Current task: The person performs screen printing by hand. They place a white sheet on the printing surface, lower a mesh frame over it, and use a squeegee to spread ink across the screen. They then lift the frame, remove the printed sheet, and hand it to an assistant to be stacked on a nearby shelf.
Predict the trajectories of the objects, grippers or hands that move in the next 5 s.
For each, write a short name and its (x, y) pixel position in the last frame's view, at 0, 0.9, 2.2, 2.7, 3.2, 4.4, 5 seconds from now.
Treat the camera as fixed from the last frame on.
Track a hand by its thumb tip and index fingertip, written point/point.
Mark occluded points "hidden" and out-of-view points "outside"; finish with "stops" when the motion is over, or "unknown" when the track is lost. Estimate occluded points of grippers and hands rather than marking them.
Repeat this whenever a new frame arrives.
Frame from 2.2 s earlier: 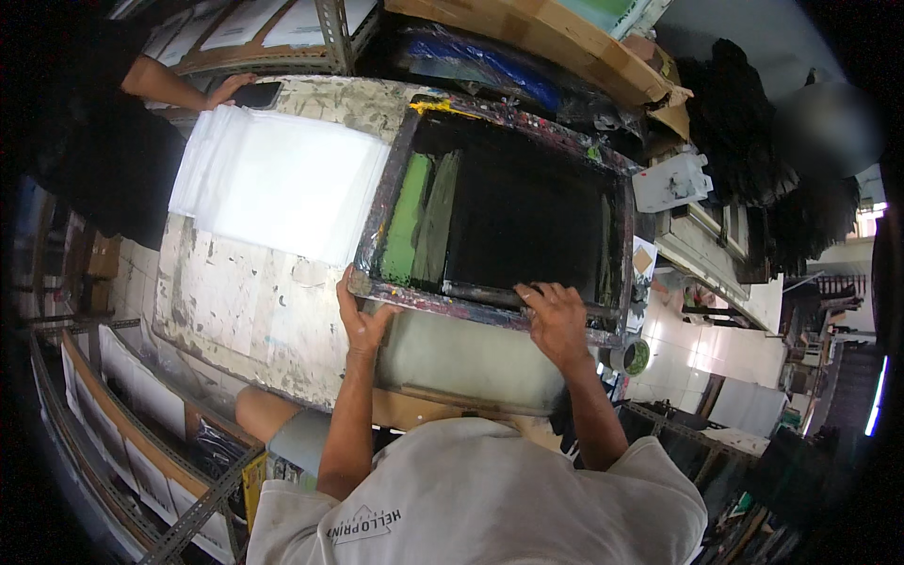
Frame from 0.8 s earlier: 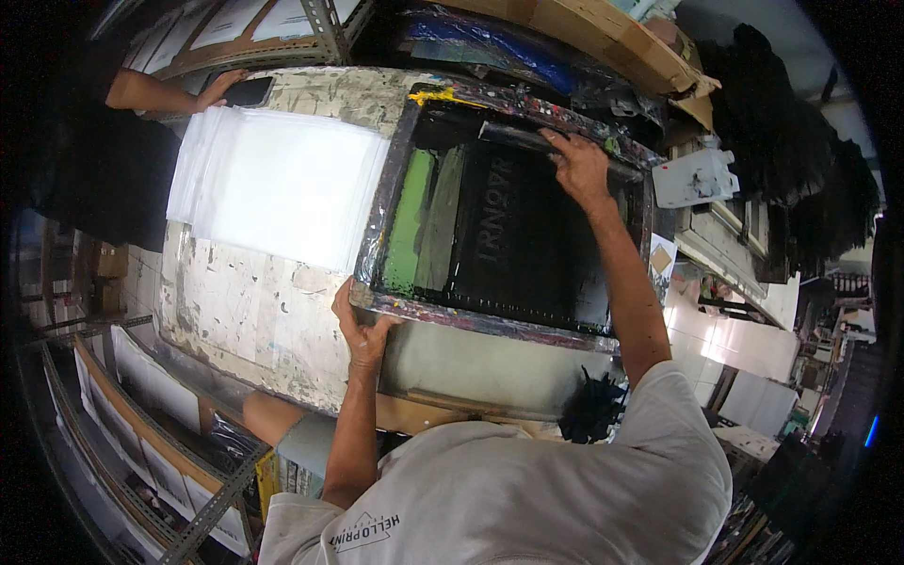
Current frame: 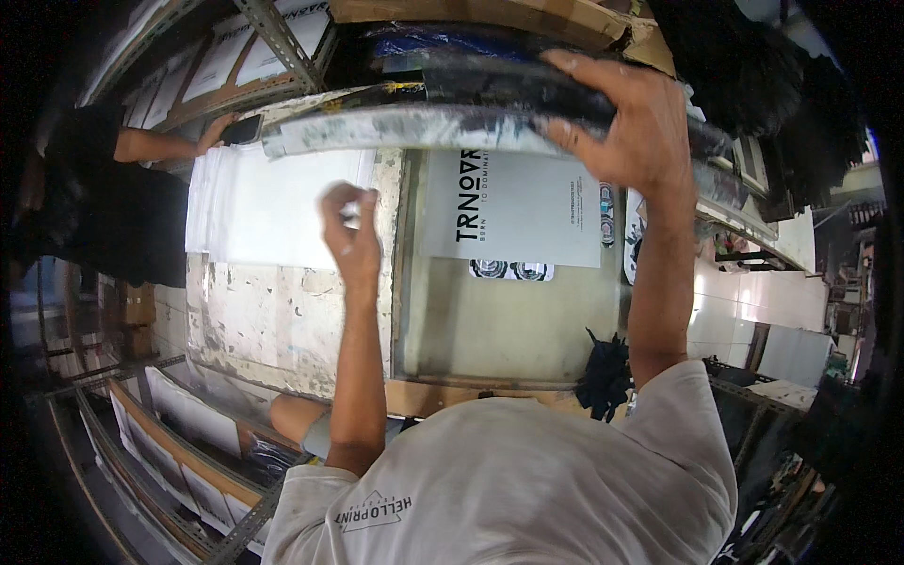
paint-stained mesh screen frame: (494, 120) (452, 83) (443, 66) (484, 76) (541, 71) (491, 192) (491, 193)
ink-covered black squeegee: (554, 93) (540, 41) (531, 31) (547, 32) (575, 35) (519, 263) (527, 139)
white sheet: (511, 205) (367, 211) (103, 425) (103, 425) hidden hidden hidden
white sheet: (294, 206) (294, 206) (290, 209) (435, 211) (513, 196) hidden hidden
left hand: (371, 198)/(341, 182) (293, 271)/(275, 259) (313, 237)/(309, 239) (459, 241)/(450, 210) (541, 238)/(544, 205) (406, 300)/(353, 268) (409, 306)/(358, 275)
right hand: (543, 129)/(551, 59) (569, 71)/(576, 17) (561, 65)/(573, 13) (533, 64)/(545, 10) (543, 53)/(564, 11) (514, 266)/(499, 235) (520, 153)/(511, 112)

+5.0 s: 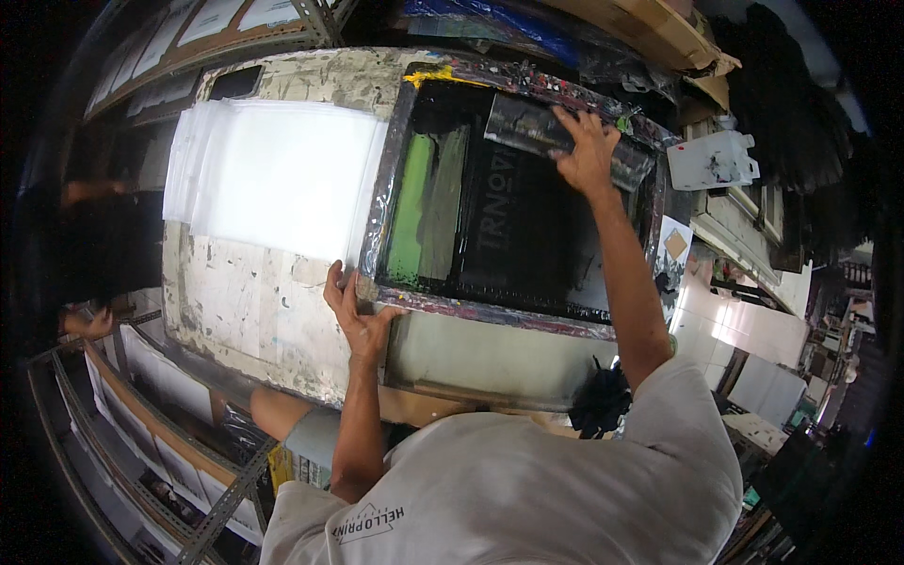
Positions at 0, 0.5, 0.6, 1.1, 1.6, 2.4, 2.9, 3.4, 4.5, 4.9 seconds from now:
paint-stained mesh screen frame: (520, 195) (519, 195) (516, 190) (546, 193) (615, 118) (537, 63) (529, 52) (538, 51) (641, 105) (636, 106)
ink-covered black squeegee: (568, 141) (565, 127) (564, 160) (599, 256) (694, 89) (660, 29) (653, 42) (660, 24) hidden hidden
white sheet: hidden hidden hidden hidden (542, 206) (371, 210) (142, 316) (142, 316) hidden hidden
white sheet: (290, 177) (290, 177) (290, 177) (290, 177) (290, 177) (290, 177) (285, 176) (373, 184) (553, 211) (553, 213)
left hand: (411, 308)/(357, 267) (403, 305)/(356, 268) (400, 304)/(356, 267) (369, 257)/(291, 221) (443, 234)/(432, 237) (253, 272)/(245, 276) (334, 237)/(323, 228) (403, 230)/(389, 205) (541, 281)/(551, 257) (543, 286)/(552, 259)
right hand: (555, 154)/(556, 109) (563, 134)/(552, 107) (559, 165)/(545, 140) (569, 299)/(594, 235) (674, 118)/(699, 50) (677, 94)/(698, 40) (674, 94)/(702, 41) (686, 82)/(706, 33) (678, 61)/(693, 29) (681, 71)/(690, 39)

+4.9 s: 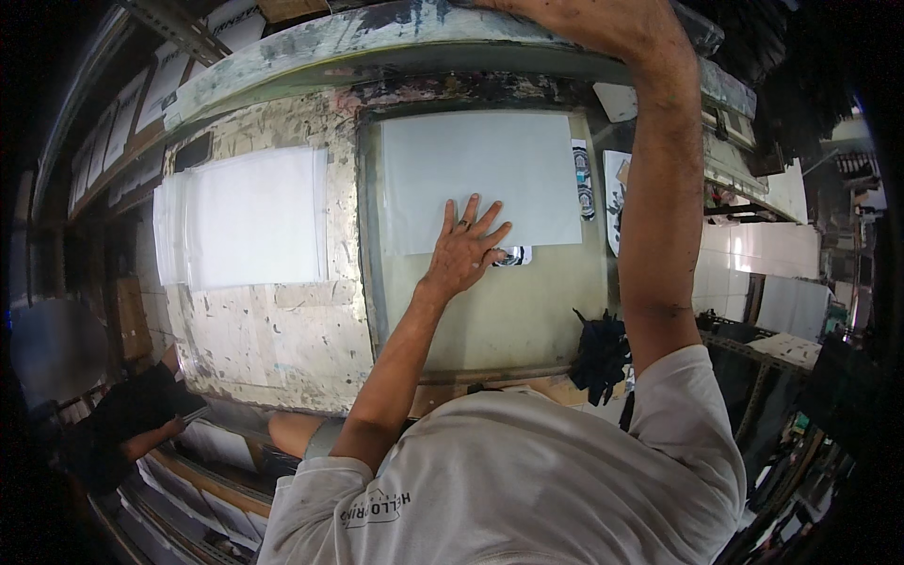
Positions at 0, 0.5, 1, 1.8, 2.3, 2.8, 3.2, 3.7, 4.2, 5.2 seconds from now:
paint-stained mesh screen frame: (459, 49) (439, 130) (455, 175) (454, 172) (460, 179) (468, 104) (454, 55) (405, 46) (394, 46) (439, 34)
ink-covered black squeegee: hidden (495, 77) (496, 248) (480, 82) (497, 224) (516, 51) outside outside outside outside
white sheet: (480, 181) (475, 206) (475, 206) (475, 206) (475, 206) (475, 206) (483, 181) (376, 201) (202, 324) (202, 324)
white sheet: (251, 219) (251, 219) (251, 219) (251, 219) (251, 219) (251, 219) (251, 219) (251, 219) (244, 217) (440, 171)
left hand: (505, 254)/(508, 227) (337, 228)/(293, 196) (375, 301)/(327, 277) (376, 307)/(331, 284) (350, 302)/(309, 279) (343, 215)/(325, 210) (400, 231)/(392, 235) (283, 261)/(289, 263) (303, 257)/(287, 251) (472, 209)/(469, 175)
right hand: outside (489, 116)/(486, 46) (489, 257)/(469, 221) (469, 87)/(454, 61) (486, 232)/(461, 206) (469, 94)/(469, 15) (469, 22)/outside (493, 14)/outside (503, 18)/outside outside

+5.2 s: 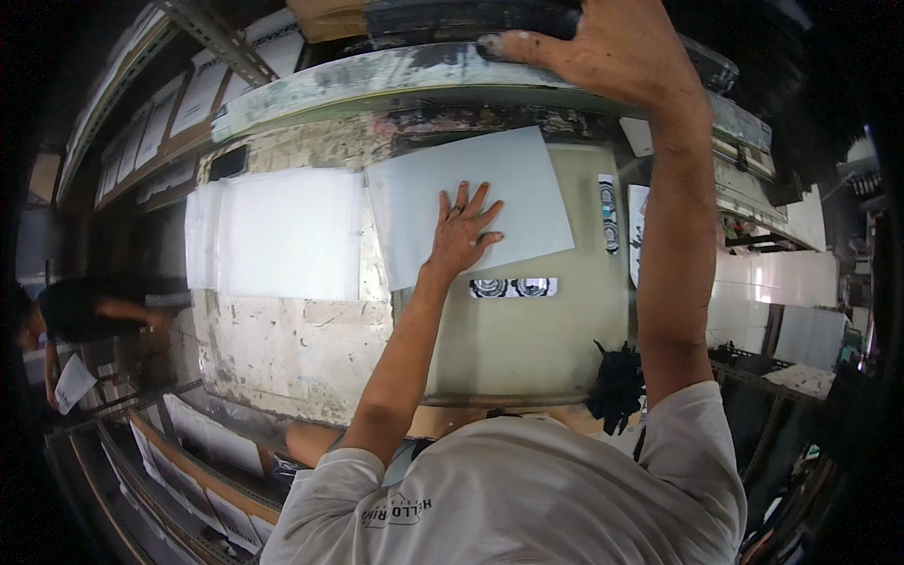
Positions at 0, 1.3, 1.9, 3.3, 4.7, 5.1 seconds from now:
paint-stained mesh screen frame: (480, 78) (487, 192) (489, 211) (491, 193) (419, 81) (431, 72)
ink-covered black squeegee: (530, 20) (520, 219) (519, 251) (535, 211) (508, 3) outside
white sheet: (472, 202) hidden hidden (499, 283) (339, 249) (210, 359)
white sheet: (290, 233) (290, 233) (290, 233) (290, 233) (290, 233) (269, 245)
left hand: (500, 240)/(499, 207) (345, 273)/(314, 247) (408, 326)/(360, 301) (335, 269)/(273, 252) (262, 311)/(263, 312) (338, 279)/(322, 272)
right hand: (506, 46)/outside (523, 239)/(511, 191) (517, 263)/(497, 220) (521, 262)/(515, 187) (532, 48)/outside (557, 34)/outside

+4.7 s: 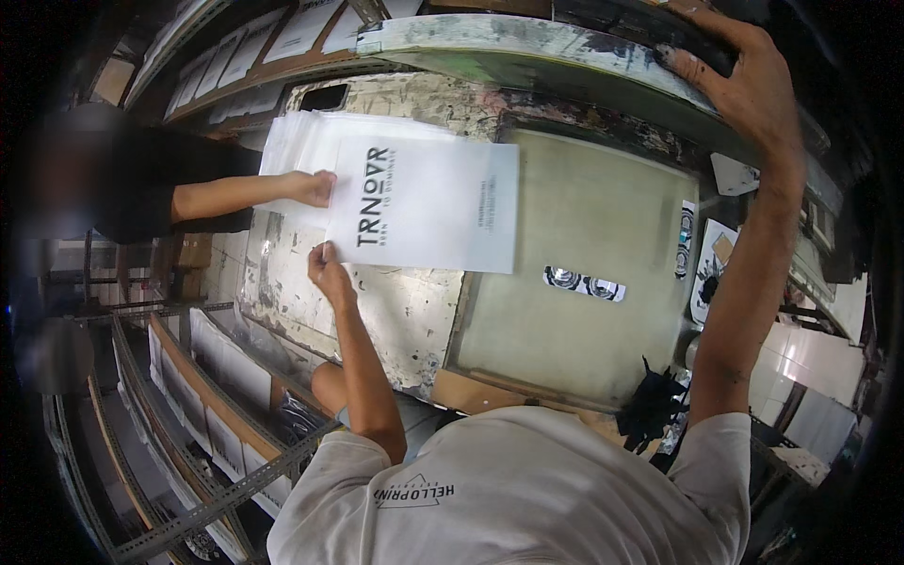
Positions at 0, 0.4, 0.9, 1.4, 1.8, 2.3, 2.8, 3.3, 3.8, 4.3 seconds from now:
paint-stained mesh screen frame: (565, 64) (569, 60) (571, 58) (631, 74) (645, 82) (635, 95) (580, 204) (576, 198) (577, 201) (586, 200)
ink-covered black squeegee: (657, 21) (660, 17) (662, 16) (686, 44) (686, 54) (684, 68) (611, 264) (614, 198) (616, 124) (608, 265)
white sheet: (424, 203) (262, 276) (262, 276) hidden hidden hidden hidden hidden hidden hidden
white sheet: (322, 148) (373, 173) (419, 180) (578, 196) (599, 212) (608, 213) hidden hidden hidden hidden
left hand: (328, 244)/(329, 246) (415, 232)/(402, 221) (468, 227)/(462, 213) (593, 247)/(601, 213) (620, 271)/(631, 238) (590, 236)/(583, 191) (464, 287)/(429, 247) (472, 299)/(432, 260) (468, 298)/(431, 262) (452, 280)/(417, 246)
right hand: (670, 67)/(695, 27) (688, 61)/(693, 19) (668, 58)/(684, 22) (664, 49)/(681, 21) (663, 43)/(680, 24) (653, 82)/(669, 47) (599, 265)/(594, 232) (603, 211)/(600, 166) (612, 130)/(602, 103) (598, 273)/(590, 237)

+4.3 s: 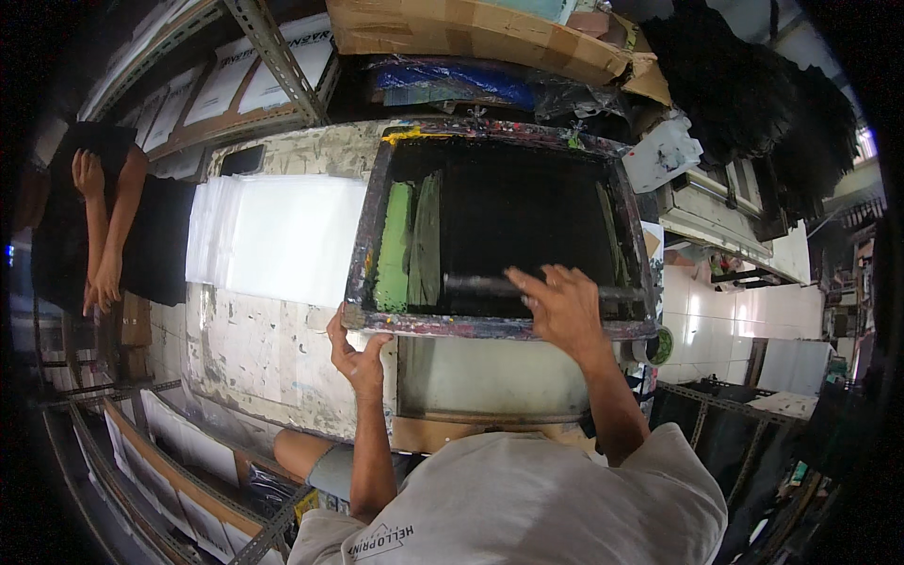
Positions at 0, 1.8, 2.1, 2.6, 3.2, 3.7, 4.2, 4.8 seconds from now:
paint-stained mesh screen frame: (501, 230) (466, 107) (470, 107) (478, 108) (491, 108) (539, 118) (533, 120) (528, 128)
ink-covered black squeegee: (534, 287) (550, 61) (549, 62) (553, 65) (557, 65) (579, 80) (571, 81) (566, 91)
white sheet: hidden (302, 297) (191, 390) (191, 390) hidden hidden hidden hidden
white sheet: (290, 237) (290, 237) (298, 240) (305, 238) (361, 234) (489, 232) (501, 234) (518, 238)
left hand: (386, 332)/(346, 304) (260, 309)/(244, 307) (356, 290)/(346, 281) (342, 267)/(339, 266) (406, 270)/(401, 254) (521, 271)/(532, 247) unknown
right hand: (526, 296)/(510, 265) (571, 96)/(583, 49) (568, 100)/(588, 51) (567, 96)/(580, 44) (573, 94)/(585, 47) (550, 89)/(563, 52) (548, 84)/(558, 57) (549, 98)/(564, 49)

